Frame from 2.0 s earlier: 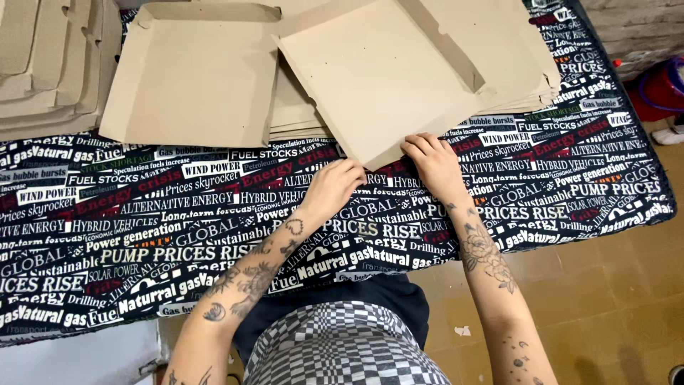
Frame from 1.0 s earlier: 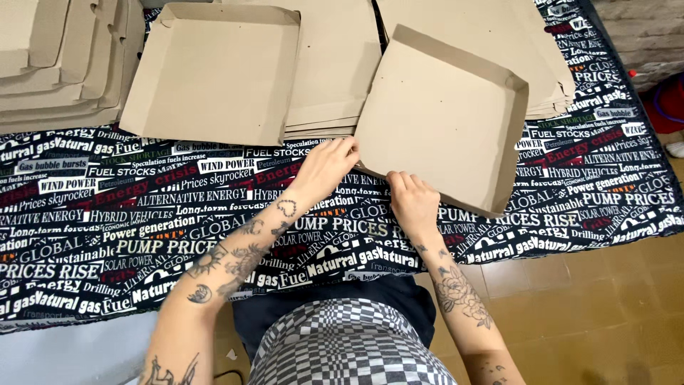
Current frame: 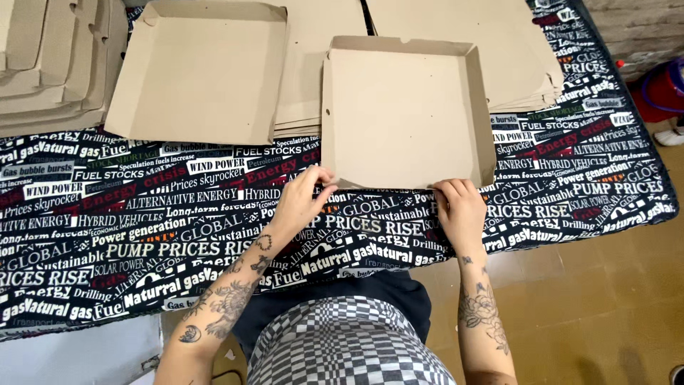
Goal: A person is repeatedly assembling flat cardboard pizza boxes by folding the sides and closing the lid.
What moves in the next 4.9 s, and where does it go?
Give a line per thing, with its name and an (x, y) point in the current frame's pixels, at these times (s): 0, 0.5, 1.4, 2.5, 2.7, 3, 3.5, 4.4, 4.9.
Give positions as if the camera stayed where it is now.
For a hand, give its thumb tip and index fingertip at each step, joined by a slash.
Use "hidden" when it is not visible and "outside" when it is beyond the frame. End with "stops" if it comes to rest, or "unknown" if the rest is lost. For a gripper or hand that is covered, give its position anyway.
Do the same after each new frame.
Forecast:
cardboard pizza box lid (first): (406, 114) (413, 119) (398, 133) (480, 116) (513, 87) (514, 28) outside (289, 99) (303, 106)
cardboard pizza box base (first): (201, 73) (201, 73) (201, 73) (214, 73) (222, 70) (250, 104) (280, 104) hidden hidden
left hand: (336, 189)/(329, 184) (329, 173)/(328, 169) (311, 189)/(309, 182) (175, 139)/(161, 128) (182, 144)/(171, 149) (213, 181)/(200, 183) (245, 190)/(240, 191) (237, 175)/(194, 151) (250, 186)/(225, 146)
right hand: (436, 192)/(433, 190) (415, 202)/(411, 202) (472, 194)/(469, 182) (500, 186)/(528, 157) (500, 164)/(540, 138) (472, 134)/(515, 104) (365, 58)/(348, 12) (333, 184)/(301, 157) (371, 184)/(387, 145)

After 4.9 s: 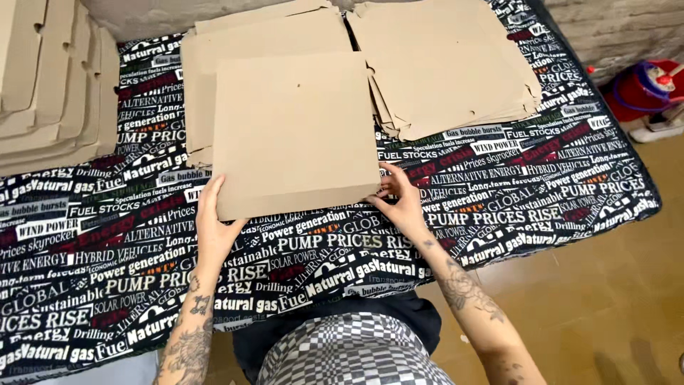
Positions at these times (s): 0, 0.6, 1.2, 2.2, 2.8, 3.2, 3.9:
cardboard pizza box lid (first): (296, 130) (294, 126) (297, 126) (296, 132) (291, 133) (302, 129) (251, 114)
left hand: (248, 211)/(222, 174) (242, 210)/(221, 178) (244, 209)/(221, 177) (245, 211)/(219, 179) (229, 200)/(203, 175) (295, 234)/(240, 199) (112, 251)/(113, 200)
right hand: (367, 200)/(381, 162) (376, 191)/(374, 160) (374, 174)/(366, 158) (364, 209)/(374, 159) (353, 204)/(368, 175) (395, 166)/(385, 156) (363, 174)/(371, 146)

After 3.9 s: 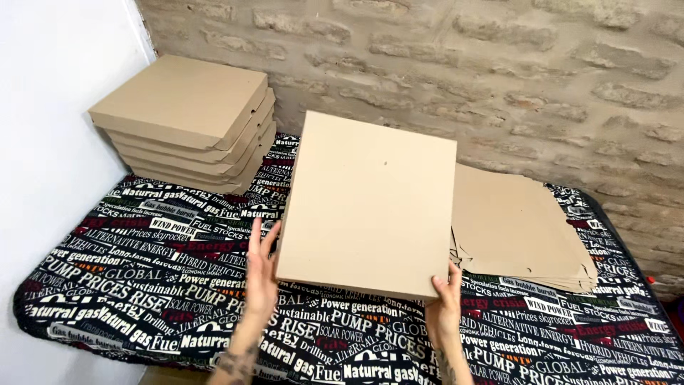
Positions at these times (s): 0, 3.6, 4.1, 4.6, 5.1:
cardboard pizza box lid (first): (370, 203) (181, 77) (233, 112) stops
cardboard pizza box base (second): (377, 161) (377, 161) (377, 161) (369, 182) (371, 178)
left hand: (257, 253)/(255, 223) (172, 111)/(123, 114) (373, 228)/(370, 201) (362, 230)/(384, 212) (331, 206)/(356, 193)
right hand: (431, 279)/(441, 260) (439, 301)/(460, 281) (399, 268)/(412, 246) stops

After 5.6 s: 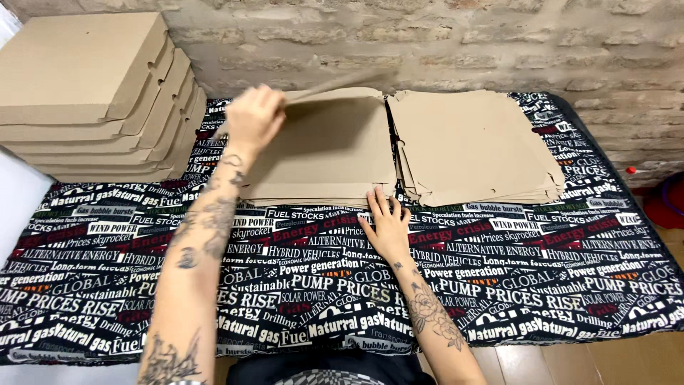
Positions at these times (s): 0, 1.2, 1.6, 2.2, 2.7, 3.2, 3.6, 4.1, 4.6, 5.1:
cardboard pizza box base (second): (315, 96) (354, 170) (349, 163) (358, 162) (355, 153) (356, 167) (355, 165) (337, 158) (350, 155) (354, 156)
left hand: (280, 113)/(280, 103) (286, 224)/(301, 219) (290, 217)/(291, 214) (297, 212)/(301, 210) (309, 195)/(312, 177) (335, 247)/(329, 230) (295, 211)/(290, 210) (337, 230)/(339, 218) (303, 218)/(300, 216) (315, 214)/(312, 214)
right hand: (359, 219)/(369, 194) (362, 232)/(363, 214) (382, 212)/(383, 210) (378, 213)/(378, 212) (381, 222)/(382, 219) (390, 224)/(378, 206) (390, 212)/(383, 204) (382, 210)/(372, 205) (367, 209)/(367, 204) (375, 205)/(377, 204)

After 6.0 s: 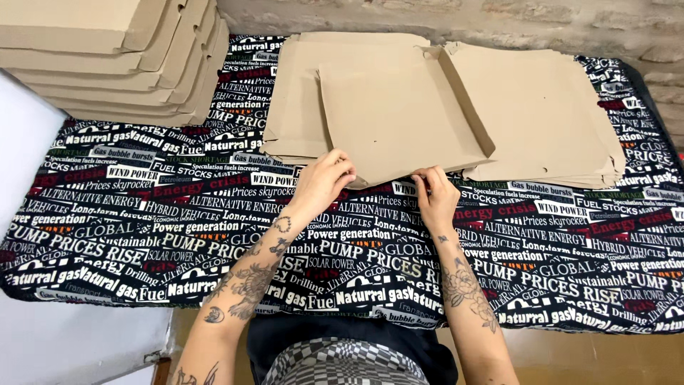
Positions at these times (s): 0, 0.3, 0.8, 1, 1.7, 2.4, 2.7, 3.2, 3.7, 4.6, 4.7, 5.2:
cardboard pizza box base (second): (402, 118) (403, 114) (382, 113) (352, 106) (340, 97) stops
cardboard pizza box lid (second): (540, 110) (540, 110) (540, 110) (540, 110) (560, 94) (538, 98) (501, 130) (498, 151) (519, 159) (501, 156) (502, 152) (521, 201)
left hand: (353, 178)/(349, 177) (348, 175)/(346, 176) (334, 180)/(332, 174) (298, 167)/(292, 158) (343, 138)/(321, 92) (425, 135)/(423, 125) (429, 152)/(423, 136) (396, 194)/(410, 190) (419, 185)/(419, 187) (429, 219)/(426, 212) (422, 221)/(422, 213) (402, 168)/(408, 166)
right hand: (413, 176)/(414, 176) (409, 176)/(410, 175) (399, 184)/(394, 176) (451, 182)/(455, 163) (537, 140)/(532, 138) (537, 110)/(557, 59) (450, 226)/(450, 209) (461, 210)/(459, 207) (458, 211)/(456, 209) (469, 231)/(472, 213) (477, 218)/(476, 215) (471, 273)/(475, 240)

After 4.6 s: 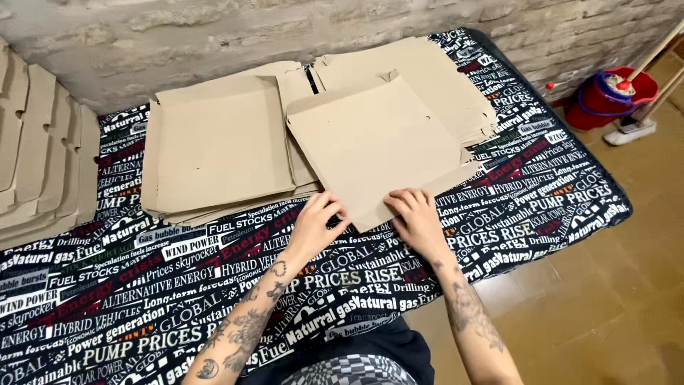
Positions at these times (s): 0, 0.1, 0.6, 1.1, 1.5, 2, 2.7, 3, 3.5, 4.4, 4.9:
cardboard pizza box lid (second): (376, 148) (377, 143) (405, 181) (390, 165) (384, 160) (388, 160) (397, 156) (408, 143) (419, 147) (394, 140) (406, 149)
left hand: (348, 224)/(342, 218) (344, 227)/(340, 221) (309, 185)/(313, 181) (348, 247)/(353, 240) (340, 249)/(338, 252) (331, 229)/(327, 230) (322, 204)/(317, 199) (327, 179)/(332, 167) (384, 223)/(383, 196) (348, 195)/(345, 196) (355, 207)/(349, 196)
right hand: (388, 220)/(384, 203) (391, 205)/(389, 202) (395, 259)/(388, 229) (396, 254)/(397, 227) (384, 235)/(384, 231) (371, 230)/(372, 230) (426, 235)/(403, 220) (464, 209)/(448, 204) (448, 219)/(441, 218) (393, 191)/(390, 192) (380, 205)/(378, 206)

